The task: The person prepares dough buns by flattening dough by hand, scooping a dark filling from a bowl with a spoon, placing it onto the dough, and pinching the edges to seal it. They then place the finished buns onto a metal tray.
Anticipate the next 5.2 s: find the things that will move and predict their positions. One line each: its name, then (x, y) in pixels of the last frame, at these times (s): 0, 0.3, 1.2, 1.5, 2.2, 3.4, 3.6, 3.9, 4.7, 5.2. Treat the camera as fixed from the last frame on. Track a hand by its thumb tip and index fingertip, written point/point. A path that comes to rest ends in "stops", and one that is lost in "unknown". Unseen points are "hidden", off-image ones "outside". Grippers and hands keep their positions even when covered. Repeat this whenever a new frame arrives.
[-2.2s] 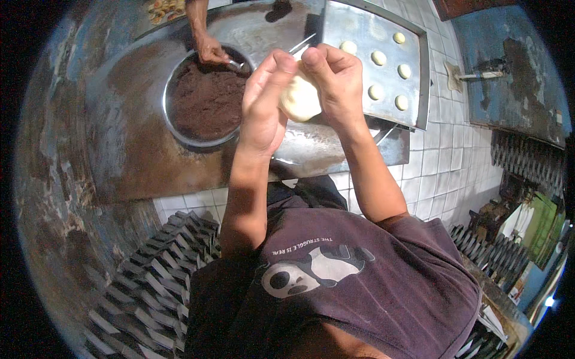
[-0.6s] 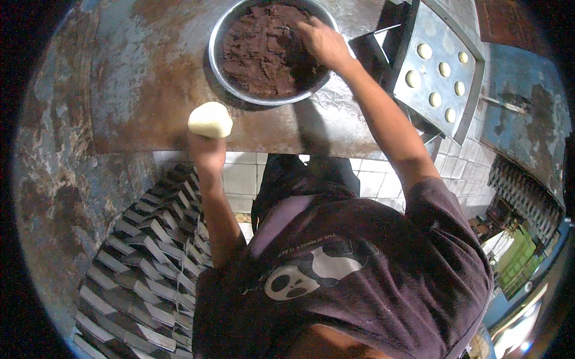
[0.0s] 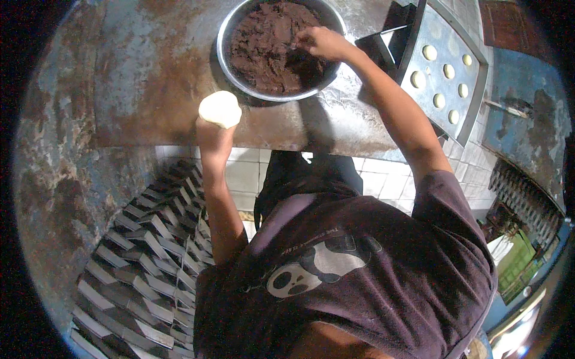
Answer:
pale dough bun: (220, 109) (245, 92) (257, 87) (287, 100) (333, 122) (401, 92) (457, 123) (494, 132) (467, 50) (449, 37)
metal spoon: (295, 45) (260, 86) (329, 94) (345, 118) hidden hidden hidden (348, 127) stops
left hand: (238, 112)/(227, 102) (266, 95)/(253, 82) (274, 84)/(266, 79) (308, 106)/(297, 96) (335, 128)/(335, 101) (411, 91)/(398, 56) (470, 134)/(480, 107) (500, 147)/(508, 112) (457, 62)/(464, 31) (337, 112)/(319, 83)
right hand: (305, 45)/(296, 39) (295, 91)/(276, 80) (344, 111)/(335, 105) (346, 123)/(349, 116) (351, 144)/(348, 98) (400, 105)/(389, 83) (434, 117)/(433, 85) (476, 127)/(472, 105) (463, 55)/(460, 43) (429, 23)/(426, 13)

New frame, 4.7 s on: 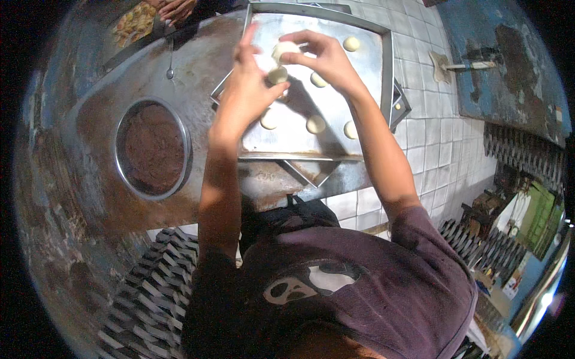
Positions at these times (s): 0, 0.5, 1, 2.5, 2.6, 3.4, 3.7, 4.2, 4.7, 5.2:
pale dough bun: (286, 51) (282, 43) (279, 37) stops
pale dough bun: hidden hidden hidden (115, 232) (113, 233) (150, 200) (132, 220) (129, 228) (130, 213) (126, 212)
metal spoon: (239, 188) (239, 188) (239, 188) (239, 188) (239, 188) (235, 179) (182, 182) (145, 121) (138, 174) (119, 225)
left hand: (281, 78)/(258, 33) (198, 193)/(168, 181) (192, 196)/(163, 182) (91, 221)/(102, 210) (88, 222)/(97, 216) (157, 205)/(151, 191) (142, 216)/(137, 211) (139, 224)/(133, 219) (140, 213)/(135, 209) (134, 210)/(126, 204)
right hand: (288, 60)/(287, 44) (273, 37)/(275, 21) (293, 22)/(291, 13) (93, 215)/(103, 214) (92, 212)/(101, 211) (245, 177)/(248, 173) (201, 182)/(203, 175) (159, 117)/(156, 112) (150, 165)/(151, 162) (149, 223)/(130, 217)

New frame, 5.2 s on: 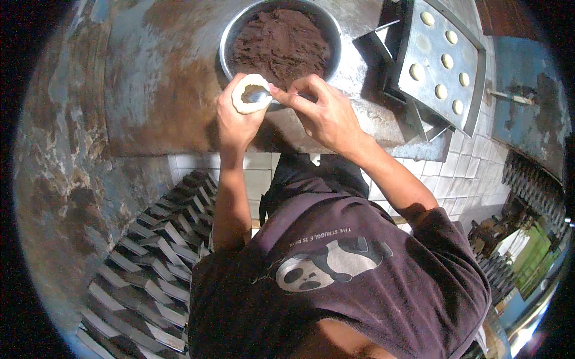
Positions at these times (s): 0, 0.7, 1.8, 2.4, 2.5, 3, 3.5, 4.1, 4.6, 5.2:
pale dough bun: (252, 93) (326, 119) (346, 133) (347, 135) (355, 132) (488, 119) (539, 114) (504, 68) (505, 65) (505, 62)
metal spoon: (262, 95) hidden hidden hidden hidden hidden hidden hidden hidden (351, 125)
left hand: (270, 93)/(260, 83) (319, 123)/(310, 103) (300, 87)/(301, 73) (308, 88)/(310, 67) (311, 87)/(316, 67) (433, 85)/(426, 58) (497, 102)/(504, 73) (479, 67)/(487, 50) (414, 55)/(404, 25) (386, 64)/(374, 40)
right hand: (298, 114)/(277, 95) (309, 136)/(307, 92) (320, 123)/(320, 83) (317, 129)/(317, 70) (319, 125)/(317, 77) (405, 93)/(398, 70) (486, 108)/(481, 97) (486, 65)/(484, 59) (462, 49)/(463, 43) (493, 53)/(482, 44)

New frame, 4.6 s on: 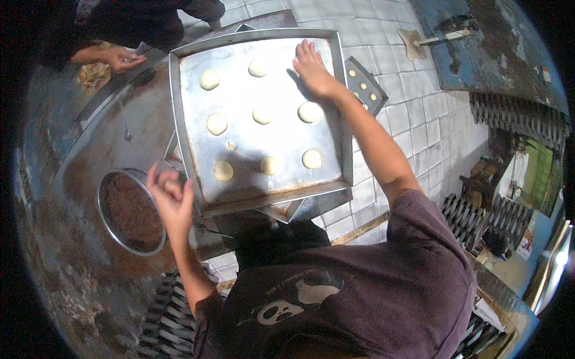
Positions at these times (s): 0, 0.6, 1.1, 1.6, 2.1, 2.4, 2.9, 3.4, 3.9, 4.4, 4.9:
pale dough bun: hidden hidden hidden (264, 169) (174, 264) (136, 292) (154, 278) (129, 271) (129, 280) (130, 277) (134, 273)
metal spoon: hidden (216, 235) (216, 235) (216, 235) (216, 235) (216, 235) (216, 235) (176, 230) (169, 210) (131, 271) (206, 233)
left hand: (190, 182)/(157, 164) (168, 223)/(145, 214) (178, 242)/(173, 231) (193, 251)/(189, 241) (147, 250)/(169, 253) (113, 286)/(128, 285) (165, 284)/(145, 269) (136, 273)/(131, 263) (134, 279)/(131, 272) (136, 276)/(128, 271) (139, 271)/(136, 267)
right hand: (295, 62)/(302, 44) (345, 29)/(325, 26) (287, 238)/(284, 225) (271, 177)/(272, 174) (179, 275)/(177, 262) (127, 285)/(130, 279) (150, 261)/(162, 251) (188, 238)/(180, 231) (172, 221)/(171, 215) (138, 284)/(128, 282) (200, 248)/(200, 239)

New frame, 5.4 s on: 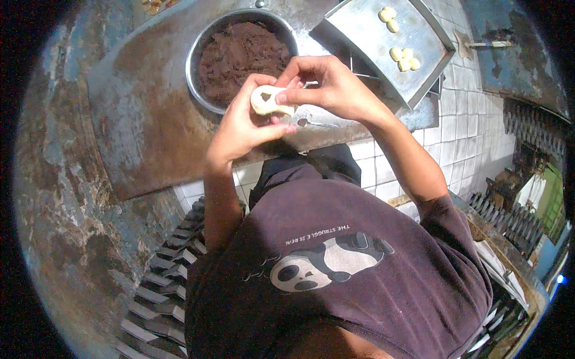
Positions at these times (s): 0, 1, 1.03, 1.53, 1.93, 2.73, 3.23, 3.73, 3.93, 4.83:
pale dough bun: (271, 101) (366, 74) (369, 75) (385, 52) (363, 55) hidden hidden (357, 29) stops
pale dough bun: (393, 26) (393, 26) (393, 26) (393, 26) (393, 26) (393, 26) (393, 26) (390, 26) (368, 41) (269, 112)
left hand: (291, 117)/(281, 91) (397, 66)/(396, 58) (399, 67)/(398, 57) (455, 54)/(449, 41) (417, 51)/(410, 24) (330, 98)/(312, 66) (319, 144)/(289, 124) (315, 111)/(301, 96) (333, 51)/(335, 51) (279, 91)/(271, 72)
right hand: (283, 106)/(283, 91) (420, 91)/(412, 40) (419, 90)/(412, 43) (436, 60)/(419, 41) (433, 78)/(423, 63) (343, 40)/(344, 20) (334, 28)/(338, 13) (383, 30)/(387, 28) (370, 43)/(367, 39) (252, 74)/(255, 81)

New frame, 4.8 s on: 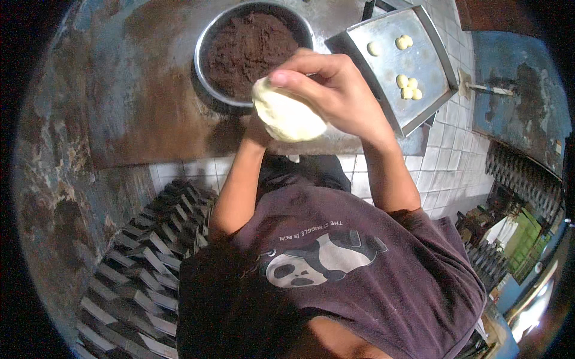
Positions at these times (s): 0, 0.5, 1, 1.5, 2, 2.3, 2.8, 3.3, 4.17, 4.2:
pale dough bun: (286, 112) (208, 120) (197, 126) (211, 114) (229, 105) (257, 111) (334, 108) (424, 101) (483, 125) (475, 120)
metal spoon: (306, 130) (296, 129) (269, 89) (243, 103) (283, 111) (297, 120) (315, 133) stops
left hand: (293, 93)/(288, 71) (219, 130)/(200, 118) (208, 129)/(203, 124) (230, 116)/(221, 108) (247, 106)/(240, 99) (269, 119)/(261, 108) (319, 110)/(320, 94) (380, 86)/(377, 66) (469, 120)/(464, 98) (464, 115)/(457, 92)
right hand: (280, 70)/(276, 77) (312, 133)/(308, 125) (277, 93)/(276, 92) (264, 102)/(253, 99) (296, 123)/(291, 111) (297, 128)/(300, 97) (329, 112)/(320, 89) (401, 89)/(392, 80) (442, 120)/(436, 114) (434, 121)/(430, 115)

